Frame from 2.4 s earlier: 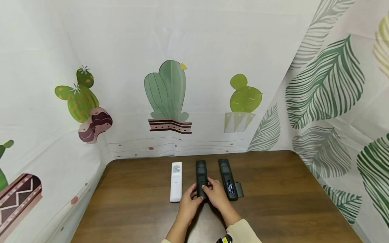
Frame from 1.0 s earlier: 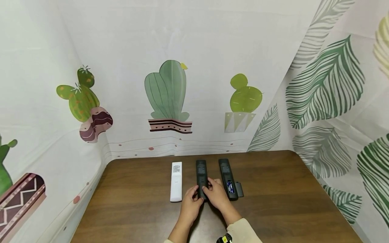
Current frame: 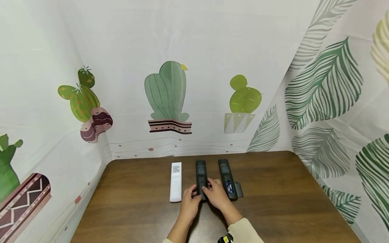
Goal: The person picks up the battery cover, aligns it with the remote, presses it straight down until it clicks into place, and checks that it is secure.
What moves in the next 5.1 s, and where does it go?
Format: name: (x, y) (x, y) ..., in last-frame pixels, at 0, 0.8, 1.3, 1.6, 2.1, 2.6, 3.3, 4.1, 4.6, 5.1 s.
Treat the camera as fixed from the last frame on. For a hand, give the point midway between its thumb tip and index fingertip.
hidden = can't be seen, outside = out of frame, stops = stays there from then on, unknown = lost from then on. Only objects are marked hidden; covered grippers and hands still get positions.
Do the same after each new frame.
left hand: (200, 191) (202, 186) (209, 187) (213, 188) (215, 190) (216, 192) (219, 194) (225, 197) stops
right hand: (207, 183) (209, 180) (218, 177) (224, 176) (230, 177) (237, 179) (242, 184) (241, 185) stops

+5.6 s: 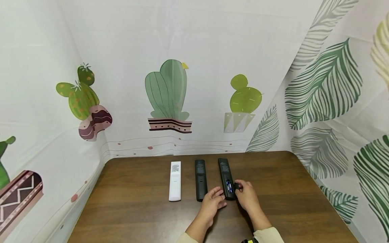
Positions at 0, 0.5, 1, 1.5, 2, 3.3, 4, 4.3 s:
black remote control: (227, 178) (227, 178) (228, 177) (227, 177) (226, 178) (223, 174) (217, 174) (216, 174)
black battery cover: (237, 186) (236, 187) (236, 187) (236, 187) (235, 187) (233, 184) (227, 184) (225, 184)
left hand: (224, 193) (226, 193) (229, 191) (229, 191) (229, 191) (225, 187) (219, 188) (216, 188)
right hand: (238, 187) (238, 187) (238, 187) (238, 187) (237, 187) (232, 182) (227, 183) (225, 183)

